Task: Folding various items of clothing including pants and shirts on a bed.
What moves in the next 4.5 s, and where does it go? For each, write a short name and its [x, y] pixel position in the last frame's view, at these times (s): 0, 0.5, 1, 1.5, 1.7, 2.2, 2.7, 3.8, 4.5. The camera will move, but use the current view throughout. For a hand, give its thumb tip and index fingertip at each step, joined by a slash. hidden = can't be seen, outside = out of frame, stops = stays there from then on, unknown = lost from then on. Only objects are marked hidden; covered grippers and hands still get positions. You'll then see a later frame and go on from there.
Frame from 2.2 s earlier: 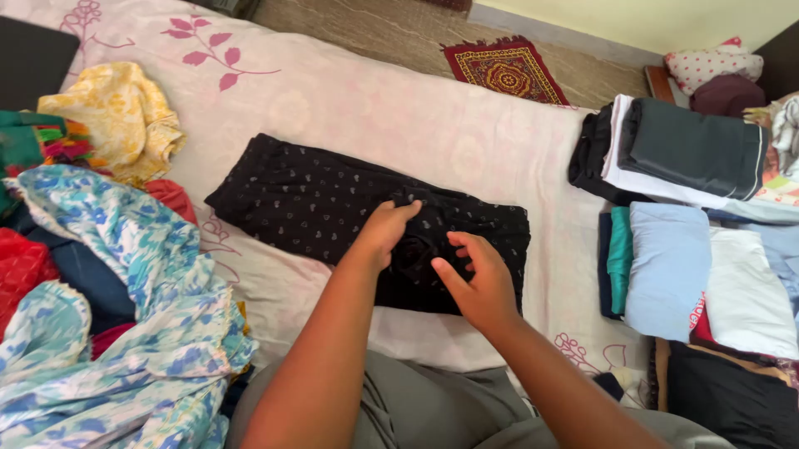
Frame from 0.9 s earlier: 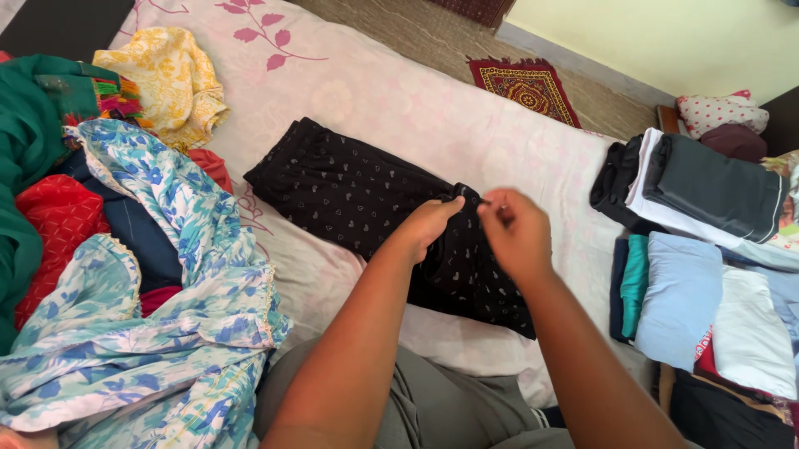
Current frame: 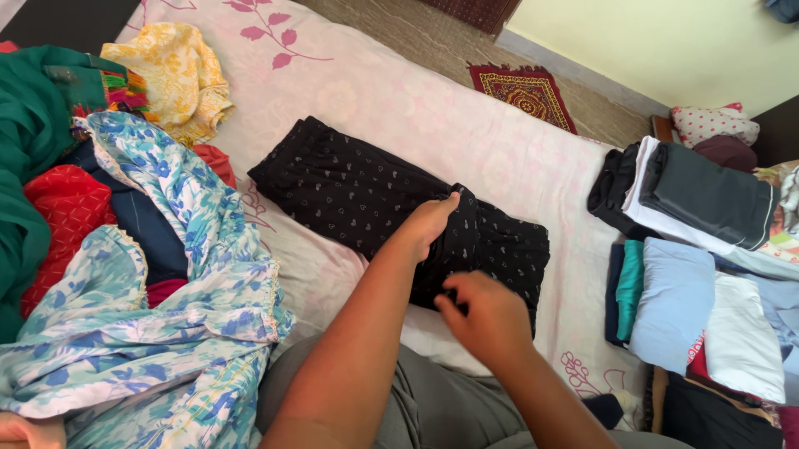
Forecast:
black heart-print pants: [399, 218] [399, 215] [460, 251] [502, 266] [522, 277] [546, 273] [494, 258] [513, 270] [500, 258]
left hand: [456, 194]/[445, 208] [469, 195]/[480, 215] [432, 234]/[429, 181] [399, 229]/[410, 180] [392, 179]/[407, 119] [700, 243]/[724, 177] [721, 349]/[730, 292] [374, 267]/[342, 257] [368, 217]/[337, 206]
right hand: [439, 302]/[447, 280] [506, 252]/[519, 235] [664, 298]/[658, 275] [701, 305]/[722, 268] [706, 318]/[736, 274] [712, 331]/[726, 281] [731, 309]/[714, 291] [711, 314]/[717, 294] [690, 312]/[690, 298]

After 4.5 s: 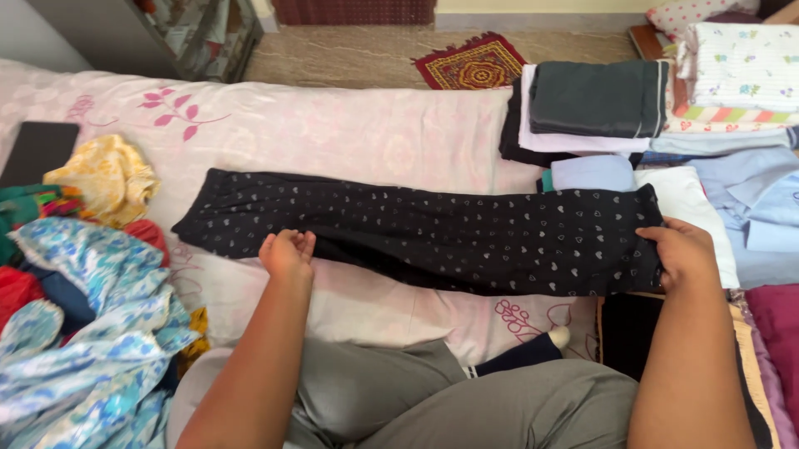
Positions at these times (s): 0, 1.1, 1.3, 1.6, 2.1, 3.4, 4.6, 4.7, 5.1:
black heart-print pants: [424, 234] [406, 224] [356, 212] [339, 212] [331, 206] [340, 206] [393, 241] stops
left hand: [296, 233]/[275, 231] [353, 234]/[347, 235] [361, 213]/[354, 223] [327, 178]/[336, 197] [347, 206]/[345, 171] [329, 230]/[339, 191] [403, 231]/[410, 229] [403, 228]/[412, 226] [416, 226]/[429, 219]
right hand: [640, 231]/[641, 216] [601, 207]/[605, 180] [464, 179]/[475, 133] [351, 191]/[349, 174] [404, 244]/[405, 223] [439, 224]/[444, 228] [391, 268]/[399, 240] [403, 254]/[415, 236] [408, 264]/[428, 216]

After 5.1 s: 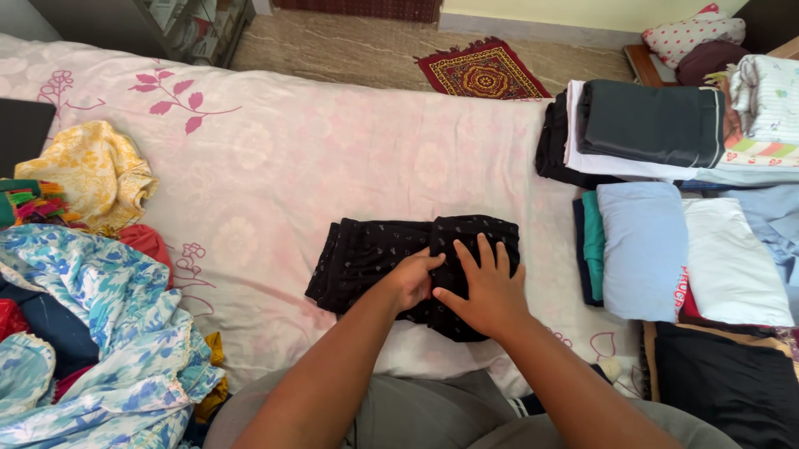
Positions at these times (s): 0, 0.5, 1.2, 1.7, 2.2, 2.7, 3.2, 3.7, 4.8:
black heart-print pants: [418, 272] [410, 267] [395, 260] [368, 258] [357, 267] [383, 254] [680, 348] [776, 397] [726, 391]
left hand: [442, 252]/[453, 243] [446, 268]/[448, 242] [402, 221]/[418, 236] [365, 235]/[356, 206] [380, 244]/[353, 208] [354, 226]/[369, 239] [726, 304]/[759, 308] [739, 301]/[755, 318] outside
right hand: [438, 296]/[458, 242] [437, 295]/[447, 250] [440, 262]/[429, 240] [333, 331]/[341, 276] [381, 294]/[399, 263] [406, 301]/[422, 251] outside outside [767, 448]/outside

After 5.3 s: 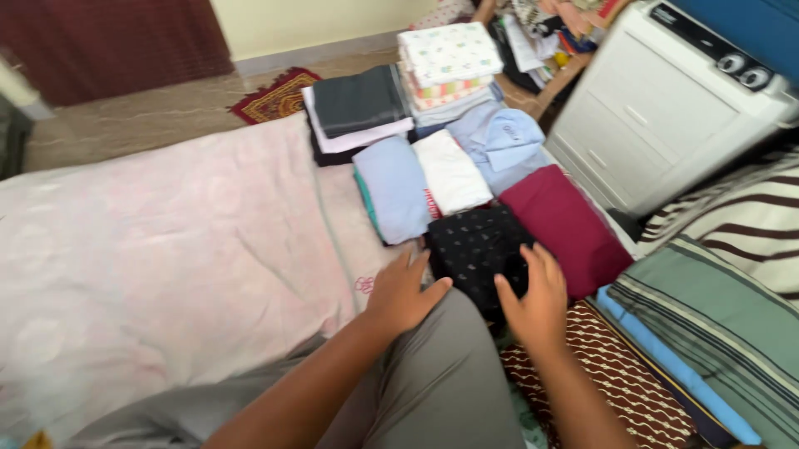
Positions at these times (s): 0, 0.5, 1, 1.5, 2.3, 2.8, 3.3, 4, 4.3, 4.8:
left hand: [448, 286]/[425, 251] [309, 406]/[299, 378] outside outside outside outside unknown
right hand: [498, 277]/[527, 246] [474, 272]/[494, 234] [268, 285]/[261, 254] outside [23, 422]/[30, 400] [77, 403]/[83, 387] outside outside outside unknown

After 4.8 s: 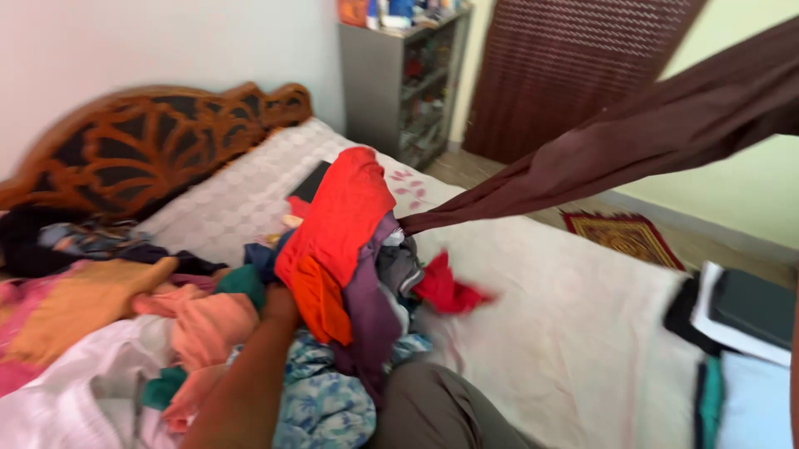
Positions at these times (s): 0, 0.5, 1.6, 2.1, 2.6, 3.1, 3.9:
dark brown leggings: [565, 202] outside [571, 336] [571, 336] [571, 336] [585, 353] [568, 409]
blue and white floral garment: [325, 393] [325, 393] hidden [1, 216] [441, 265] stops
red garment: [349, 248] [349, 259] [370, 259] [361, 238] [377, 266] stops
purple garment: hidden [367, 330] [373, 321] [209, 170] [328, 184] stops
dark pink garment: hidden hidden hidden [22, 392] [102, 391] [343, 301] [343, 301]
pale pinkish-white garment: [81, 380] [81, 380] hidden outside outside hidden hidden
left hand: [327, 308]/[323, 287] [317, 291]/[306, 291] unknown

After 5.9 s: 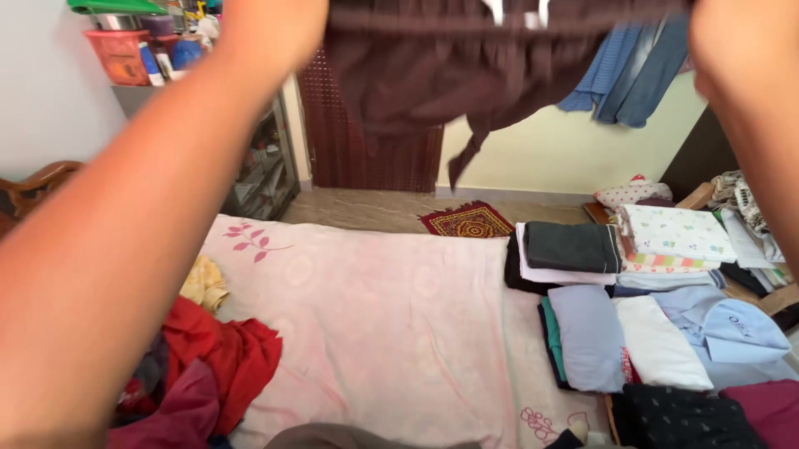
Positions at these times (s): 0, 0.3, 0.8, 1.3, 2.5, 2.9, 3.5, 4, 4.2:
dark brown leggings: [468, 69] [433, 323] [398, 401] [398, 398] [411, 399] [413, 348] [418, 129] [396, 388] [398, 386]
left hand: [312, 9]/[320, 11] [325, 397]/[354, 371] outside/[316, 430] [320, 432]/[317, 409] outside/[310, 417] [321, 335]/[316, 335] [299, 95]/[314, 85] [299, 444]/[293, 430] [305, 439]/[300, 406]

